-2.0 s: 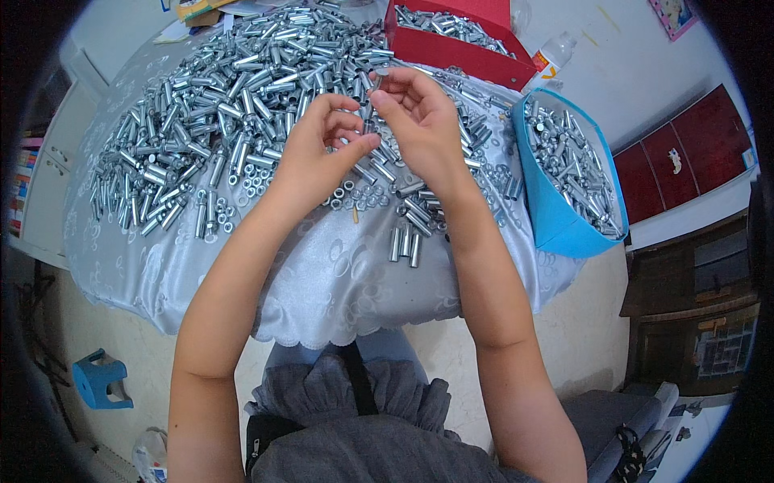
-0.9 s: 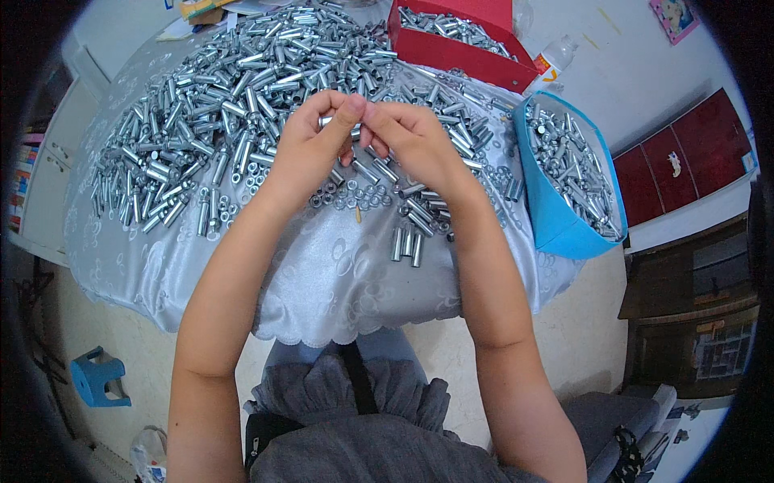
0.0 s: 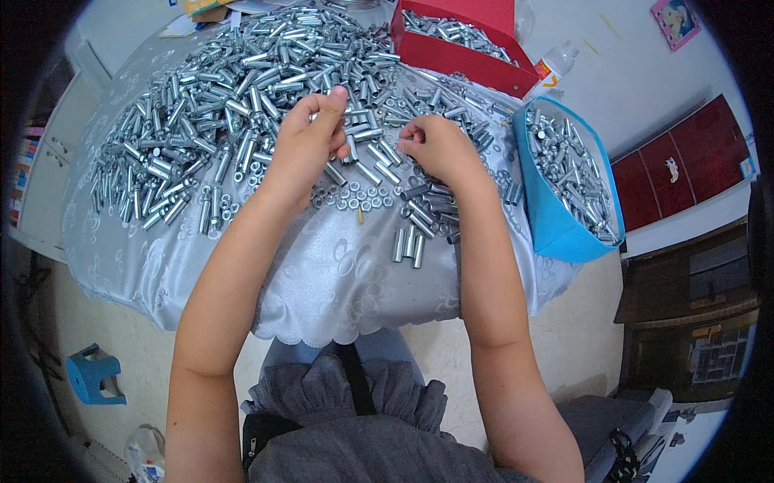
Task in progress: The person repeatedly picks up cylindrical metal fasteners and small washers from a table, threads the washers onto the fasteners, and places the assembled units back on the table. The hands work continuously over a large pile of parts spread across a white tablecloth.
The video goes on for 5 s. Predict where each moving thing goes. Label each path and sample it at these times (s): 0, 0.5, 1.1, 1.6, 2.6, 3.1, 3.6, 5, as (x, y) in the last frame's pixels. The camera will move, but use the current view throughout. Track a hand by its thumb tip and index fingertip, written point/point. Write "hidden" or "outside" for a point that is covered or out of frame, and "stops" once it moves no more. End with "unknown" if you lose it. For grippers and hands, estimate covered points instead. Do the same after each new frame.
flat metal washer: hidden hidden hidden hidden hidden (397, 131) (387, 131) (407, 96)
right hand: (403, 146)/(410, 139) (402, 143)/(406, 135) (407, 155)/(410, 147) (413, 171)/(414, 159) (409, 161)/(411, 156) (399, 138)/(397, 134) (392, 134)/(388, 131) (418, 87)/(406, 94)

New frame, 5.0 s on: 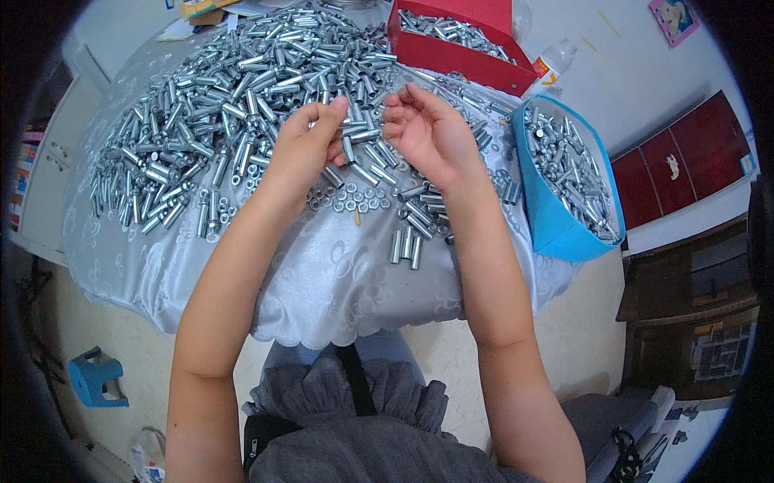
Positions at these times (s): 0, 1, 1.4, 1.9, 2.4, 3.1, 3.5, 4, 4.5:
silver anchor bolt: (329, 124) (337, 127) (339, 127) (343, 126) (342, 131) (344, 131) (343, 129) (341, 124) (343, 122)
flat metal washer: (403, 97) (379, 122) (373, 123) (369, 132) (369, 134) (366, 132) (368, 130) (367, 124) hidden
left hand: (344, 98)/(344, 124) (349, 104)/(347, 128) (343, 100)/(347, 124) (343, 100)/(349, 125) (352, 110)/(350, 129) (353, 118)/(346, 127) (349, 115)/(344, 126) (343, 99)/(343, 123) (333, 96)/(346, 114)
right hand: (413, 87)/(402, 95) (384, 114)/(379, 86) (373, 122)/(370, 78) (373, 115)/(356, 91) (406, 83)/(355, 93) (401, 86)/(358, 97) (384, 114)/(362, 93) (374, 120)/(359, 85) (371, 112)/(358, 88)

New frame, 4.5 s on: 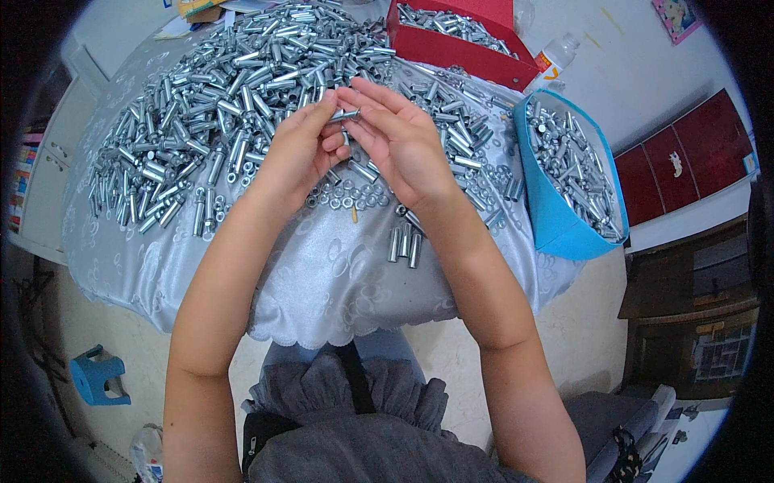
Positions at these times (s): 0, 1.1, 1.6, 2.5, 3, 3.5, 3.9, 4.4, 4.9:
silver anchor bolt: (340, 117) (333, 119) (328, 126) (304, 117) (308, 114) (326, 120) stops
small steel hex nut: hidden hidden hidden (392, 140) (380, 112) (344, 110) (340, 114) stops
left hand: (329, 91)/(343, 109) (325, 99)/(335, 117) (324, 112)/(316, 128) (303, 83)/(293, 118) (313, 93)/(316, 105) (332, 104)/(325, 120) (320, 90)/(321, 114) (321, 95)/(322, 117) (324, 97)/(321, 120)
right hand: (368, 107)/(355, 83) (351, 111)/(347, 80) (352, 129)/(336, 81) (396, 151)/(388, 137) (381, 120)/(386, 109) (350, 120)/(350, 102) (351, 125)/(348, 104) (357, 121)/(360, 99) (364, 125)/(368, 111)

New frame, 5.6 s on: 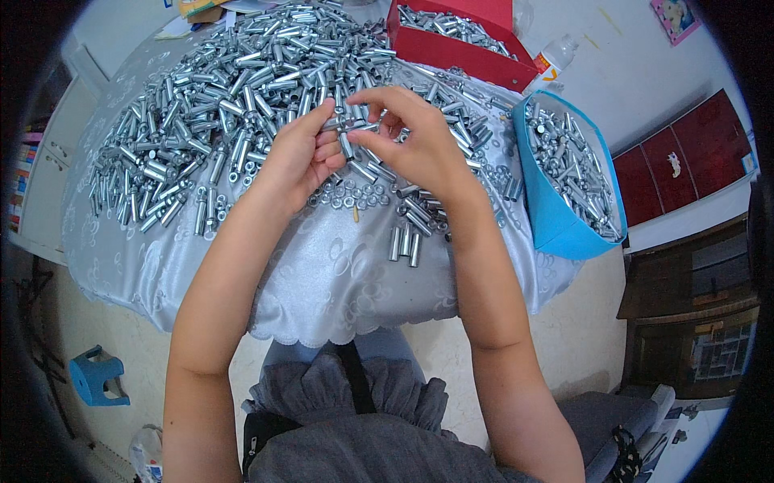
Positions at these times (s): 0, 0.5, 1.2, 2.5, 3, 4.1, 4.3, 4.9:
silver anchor bolt: hidden hidden hidden (425, 72) (440, 86) (384, 91) stops
cylindrical metal sleeve: hidden hidden hidden hidden (380, 151) (367, 132) (369, 136) (355, 116)
left hand: (328, 100)/(331, 120) (334, 102)/(337, 120) (338, 96)/(339, 119) (299, 69)/(295, 71) (373, 158)/(375, 149) (362, 139)/(362, 117) (365, 134)/(365, 114) (339, 111)/(352, 106)
right hand: (354, 129)/(362, 115) (357, 135)/(360, 111) (349, 131)/(362, 139) (440, 70)/(435, 93) (446, 71)/(438, 91) (393, 85)/(398, 71) (388, 90)/(393, 76) (387, 91)/(390, 76)

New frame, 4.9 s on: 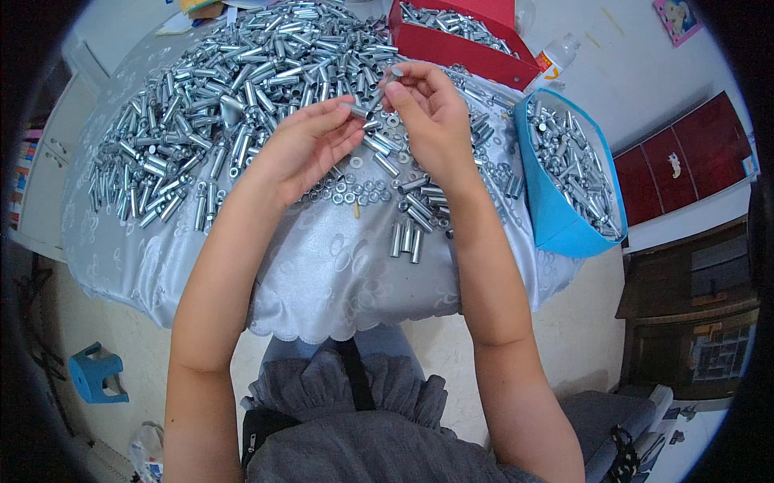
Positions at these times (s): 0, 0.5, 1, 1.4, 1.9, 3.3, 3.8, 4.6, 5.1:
silver anchor bolt: (382, 89) (386, 85) (382, 92) (379, 95) (330, 84) (329, 101) (346, 110) (354, 105) (361, 106)
cylindrical metal sleeve: (357, 111) (356, 104) (373, 111) (371, 114) hidden hidden hidden hidden hidden
left hand: (342, 106)/(354, 102) (340, 100)/(351, 100) (376, 120)/(366, 96) (373, 129)/(359, 87) (343, 95)/(330, 65) (330, 92)/(333, 87) (347, 107)/(350, 115) (333, 97)/(348, 105) (352, 93)/(366, 117)
right hand: (390, 87)/(393, 71) (395, 81)/(400, 69) (387, 89)/(391, 81) (382, 96)/(382, 88) (366, 144)/(367, 134) (358, 122)/(367, 107) (372, 112)/(377, 106) (379, 103)/(378, 93) (375, 98)/(375, 90)

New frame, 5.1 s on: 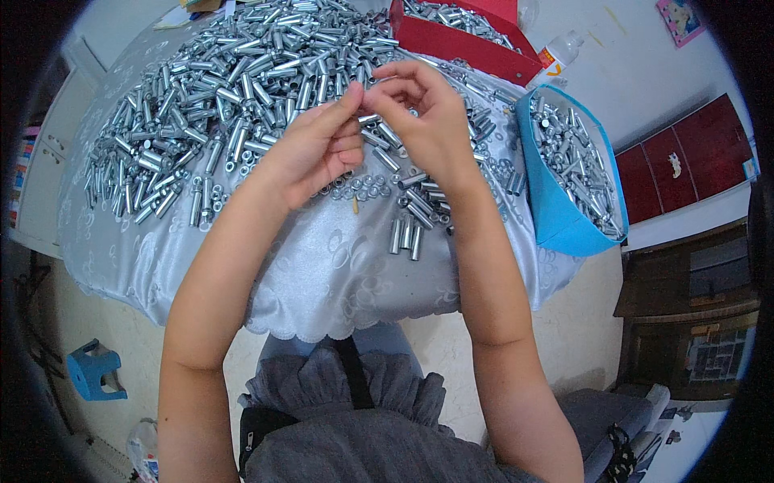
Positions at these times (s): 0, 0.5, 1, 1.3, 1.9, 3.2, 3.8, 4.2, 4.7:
silver anchor bolt: (360, 99) (341, 109) (328, 108) (333, 114) (349, 119) (352, 114) (342, 114) (340, 113) (345, 120)
flat metal washer: hidden (399, 128) (396, 129) (401, 104) (366, 113) (370, 109) hidden hidden hidden
small steel hex nut: hidden hidden hidden hidden hidden hidden (386, 187) (377, 166) (357, 115)
left hand: (352, 85)/(366, 110) (344, 88)/(363, 102) (332, 88)/(340, 112) (338, 93)/(345, 120) (350, 100)/(358, 124) (355, 98)/(353, 118) (345, 94)/(352, 118) (345, 95)/(352, 117) (348, 101)/(340, 123)
right hand: (375, 90)/(375, 82) (406, 130)/(405, 126) (404, 131)/(407, 126) (400, 106)/(404, 106) (371, 105)/(369, 118) (370, 129)/(369, 113) (395, 183)/(415, 172) (386, 167)/(397, 156) (366, 121)/(371, 113)

